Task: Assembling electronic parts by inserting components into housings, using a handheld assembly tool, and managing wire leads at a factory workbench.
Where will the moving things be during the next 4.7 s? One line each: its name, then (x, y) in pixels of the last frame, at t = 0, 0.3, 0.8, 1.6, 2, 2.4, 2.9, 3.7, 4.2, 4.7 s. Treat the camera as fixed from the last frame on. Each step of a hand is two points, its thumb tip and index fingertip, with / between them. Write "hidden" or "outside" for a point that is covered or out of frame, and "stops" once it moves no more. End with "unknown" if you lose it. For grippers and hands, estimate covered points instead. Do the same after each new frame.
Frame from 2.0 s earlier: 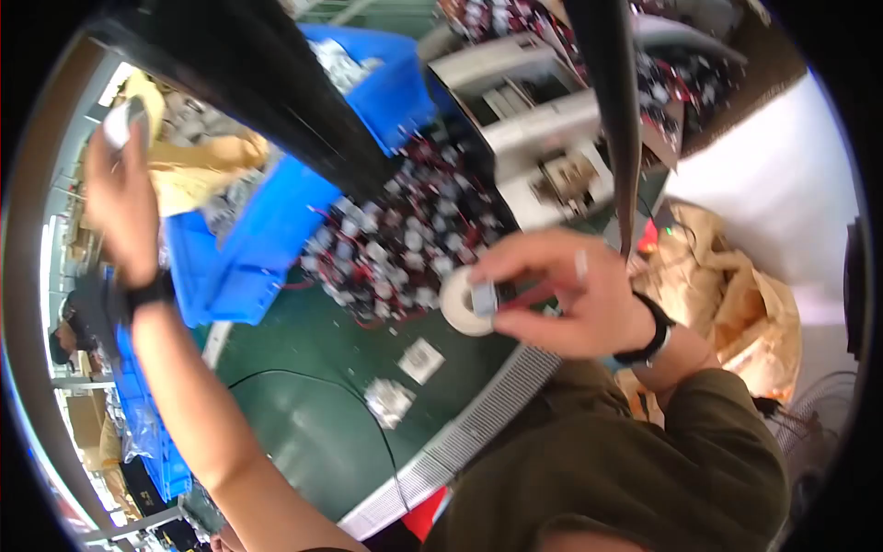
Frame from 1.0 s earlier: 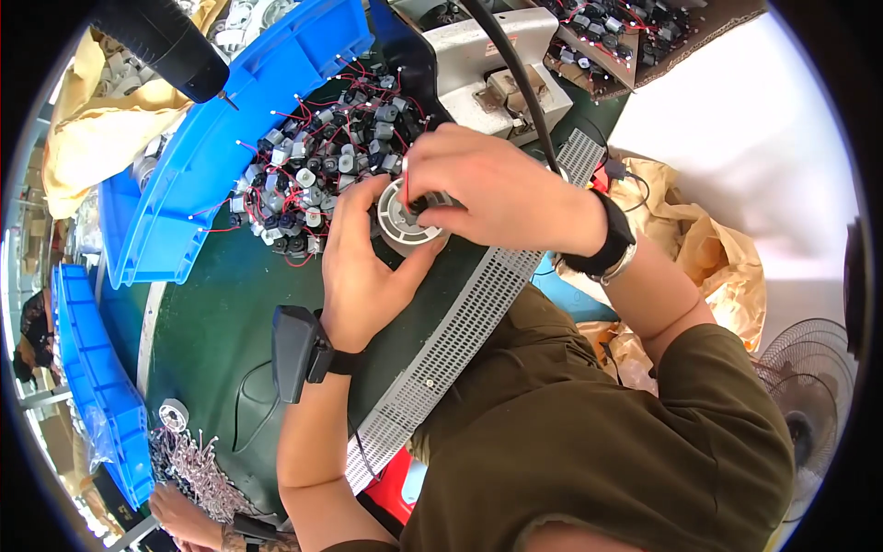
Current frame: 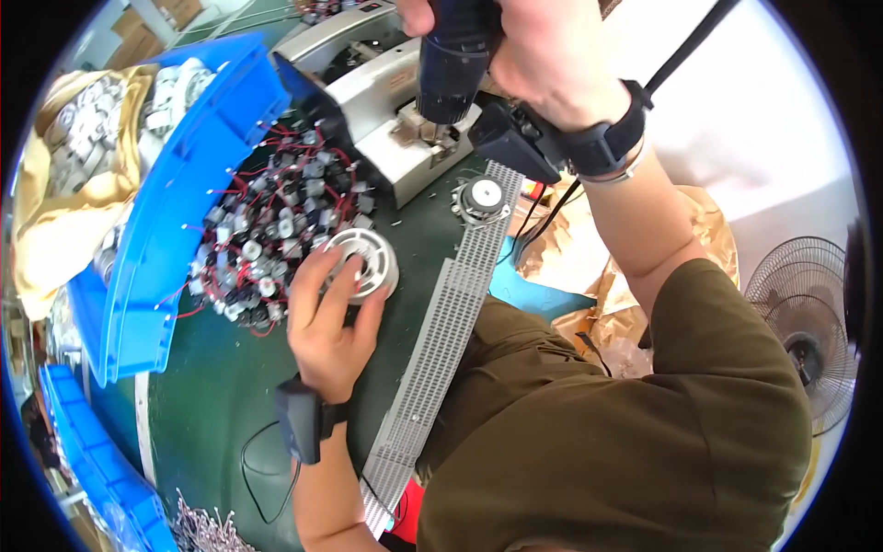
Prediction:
black electric screwdriver: (455, 48) (480, 68) (467, 79) (477, 83) (466, 85) (470, 110) (380, 145) (370, 170) (421, 79) (327, 72)
round white plastic housing: (357, 264) (361, 271) (358, 272) (360, 273) (359, 272) (361, 264) (364, 265) (370, 261) (202, 383) (189, 474)
small motor with red leads: (353, 265) (355, 272) (353, 273) (354, 274) (353, 274) (360, 264) (360, 266) (363, 262) (207, 381) (191, 473)
left hand: (373, 291)/(356, 264) (370, 302)/(355, 273) (367, 303)/(353, 272) (370, 305)/(355, 272) (368, 305)/(354, 272) (378, 291)/(360, 267) (384, 287)/(360, 265) (390, 284)/(365, 264) (230, 387)/(193, 373) (188, 306)/(194, 309)
right hand: outside outside (441, 5)/outside (456, 4)/outside (433, 21)/outside (470, 6)/outside (282, 51)/(269, 35) (240, 168)/(241, 107) outside (262, 101)/(249, 54)

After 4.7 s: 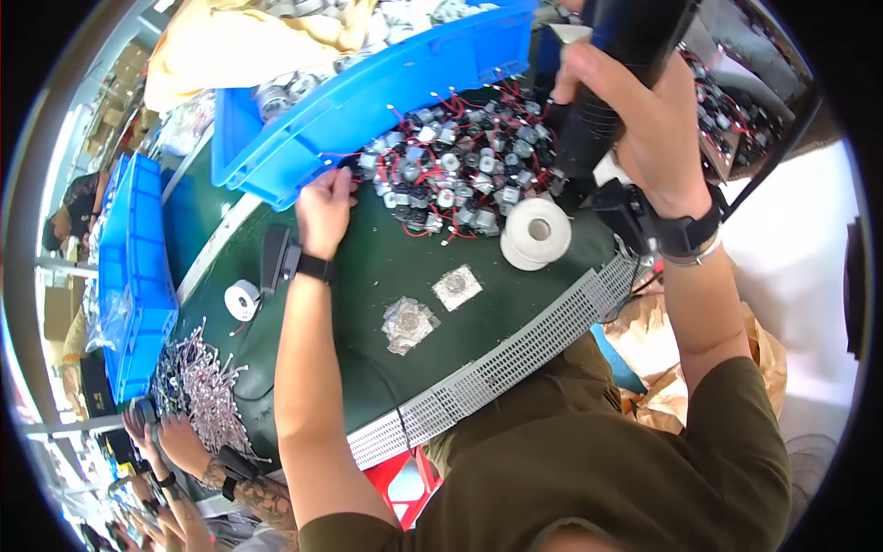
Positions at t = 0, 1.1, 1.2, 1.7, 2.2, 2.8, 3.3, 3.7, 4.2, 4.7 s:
black electric screwdriver: (614, 76) outside outside outside outside outside outside outside (703, 128) (701, 142)
round white plastic housing: hidden hidden hidden hidden (380, 74) (543, 228) (551, 224) (550, 223) (531, 226) (530, 231)
small motor with red leads: (350, 171) (544, 240) (541, 245) (564, 237) (606, 181) (562, 219) (552, 223) (549, 223) (529, 226) (528, 230)
left hand: (350, 166)/(350, 173) (300, 47)/(303, 52) (342, 39)/(344, 40) outside (390, 87)/(377, 46) (556, 258)/(540, 184) (554, 260)/(533, 207) (546, 250)/(554, 222) (525, 254)/(534, 225) (526, 259)/(534, 226)
right hand: (611, 74)/(599, 31) (540, 269)/(525, 227) (537, 272)/(526, 227) (556, 268)/(549, 219) (603, 207)/(607, 160) (570, 232)/(563, 204) (590, 100)/(590, 54) outside (727, 73)/(729, 74) (720, 90)/(720, 72)

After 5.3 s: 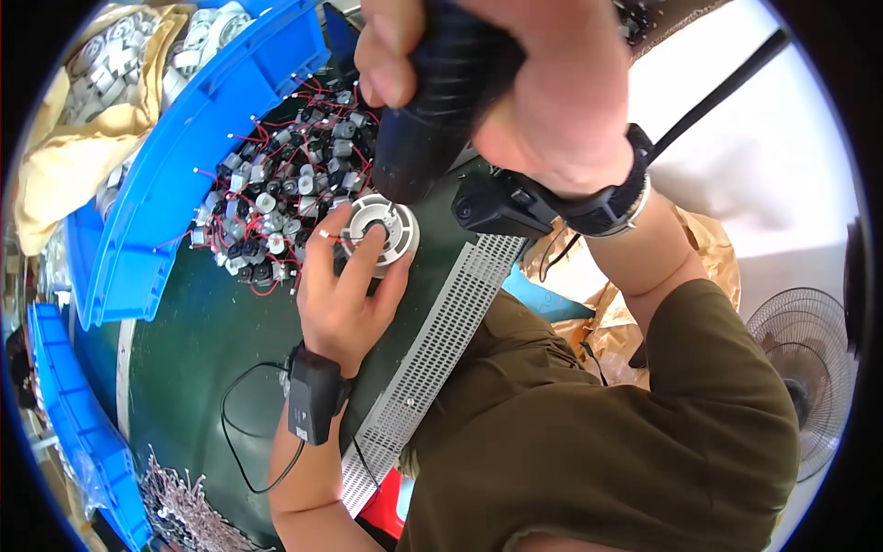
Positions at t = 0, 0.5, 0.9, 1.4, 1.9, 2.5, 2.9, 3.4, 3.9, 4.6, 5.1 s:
black electric screwdriver: (441, 90) (410, 102) (400, 118) (417, 29) (358, 16) (352, 4) hidden hidden hidden hidden hidden
round white plastic housing: (378, 230) (376, 231) (377, 232) (383, 231) (175, 380) (172, 391) (170, 399) (168, 410) stops
small motor with red leads: (377, 230) (376, 230) (378, 232) (382, 231) (184, 362) hidden hidden hidden hidden (168, 412) (168, 412)
small motor with red leads: hidden hidden hidden hidden hidden hidden (185, 252) (193, 235) (218, 278) (345, 289) (397, 236)
left hand: (394, 257)/(375, 231) (398, 255)/(382, 229) (401, 258)/(382, 230) (409, 260)/(386, 231) (195, 364)/(166, 348) (202, 237)/(211, 248) (172, 255)/(176, 247) (195, 240)/(188, 243) (212, 293)/(237, 288) (71, 132)/(70, 125) unknown
right hand: outside outside (292, 63)/(308, 6) (315, 145)/(289, 71) outside (266, 28)/outside (287, 28)/outside (302, 164)/(289, 135) (289, 318)/(208, 295) (364, 313)/(318, 276) (404, 273)/(375, 223)

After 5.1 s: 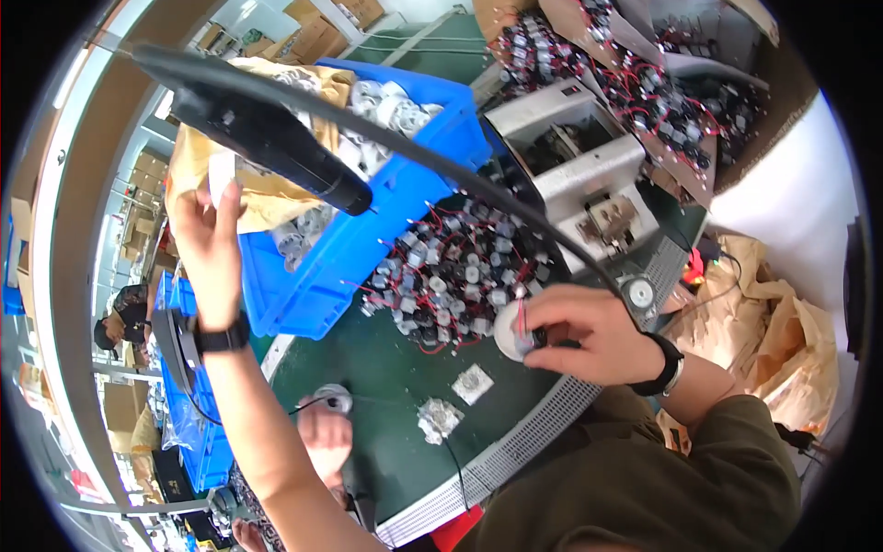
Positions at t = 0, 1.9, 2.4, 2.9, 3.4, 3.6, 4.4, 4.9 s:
black electric screwdriver: (269, 138) (269, 138) (372, 146) (657, 189) (649, 190) (668, 210) (569, 256) (565, 266)
round white plastic housing: (222, 177) (485, 366) (519, 347) (534, 330) (537, 326) (533, 329) (514, 346) (514, 332)
small motor with red leads: (533, 338) (486, 357) (517, 348) (537, 331) (541, 326) (536, 330) (514, 346) (515, 332)
left hand: (231, 189)/(216, 199) (537, 339)/(505, 303) (540, 341)/(534, 319) (519, 345)/(512, 320) (517, 350)/(513, 324) (519, 348)/(514, 322) (535, 342)/(527, 319) (538, 342)/(530, 318)
right hand: (532, 364)/(519, 327) (537, 326)/(530, 313) (256, 142)/(276, 105) (629, 143)/(642, 107) (632, 147)/(632, 99) (647, 178)/(643, 117) (516, 279)/(491, 182) (480, 288)/(473, 213)

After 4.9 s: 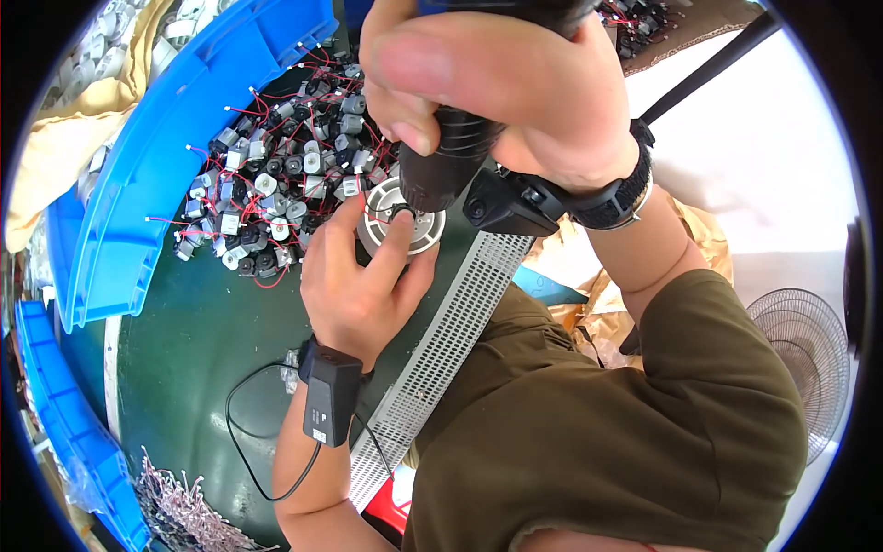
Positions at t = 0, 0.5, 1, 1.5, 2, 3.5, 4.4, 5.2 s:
black electric screwdriver: (453, 131) (515, 18) (396, 28) (359, 24) (353, 40) (109, 55) stops
round white plastic housing: (403, 217) (307, 346) (156, 486) (156, 486) hidden hidden hidden hidden
small motor with red leads: (403, 215) (305, 379) (205, 469) (169, 503) hidden hidden hidden hidden
small motor with red leads: hidden hidden hidden hidden (187, 253) (384, 187) (406, 191) (406, 216)
left hand: (416, 252)/(402, 218) (340, 260)/(303, 243) (199, 255)/(186, 238) (252, 238)/(231, 250) (194, 248)/(188, 238) unknown

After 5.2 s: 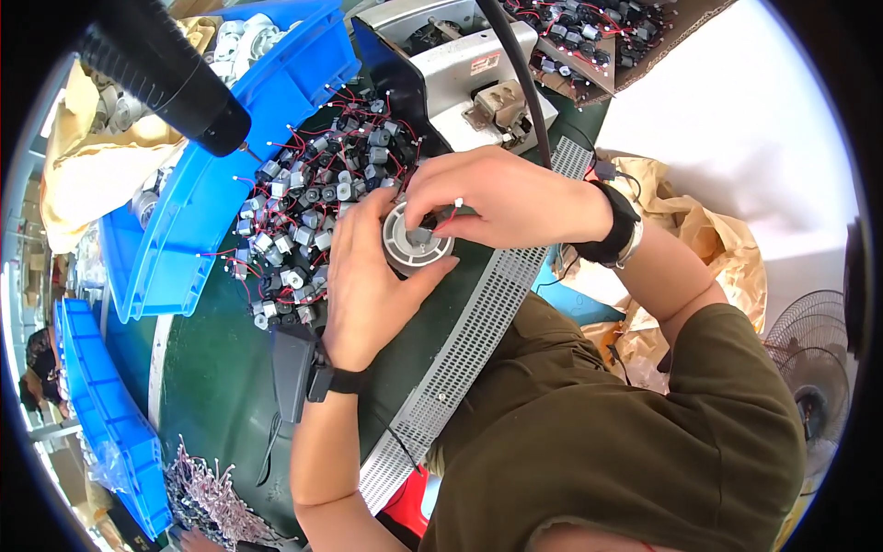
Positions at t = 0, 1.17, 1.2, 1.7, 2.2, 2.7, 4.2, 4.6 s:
black electric screwdriver: (166, 76) outside (410, 3) (561, 54) (582, 72) (427, 118) (513, 26) (427, 59)
round white plastic housing: (417, 235) (413, 229) (411, 232) (408, 239) (408, 239) (418, 233) (345, 247) hidden
small motor with red leads: (421, 228) (412, 231) (410, 233) (406, 240) (407, 239) (417, 232) (344, 251) hidden
left hand: (433, 263)/(393, 192) (425, 257)/(412, 231) (425, 257)/(413, 231) (417, 266)/(406, 239) (422, 265)/(408, 239) (430, 256)/(414, 232) (361, 273)/(314, 245) (176, 370)/(147, 376)

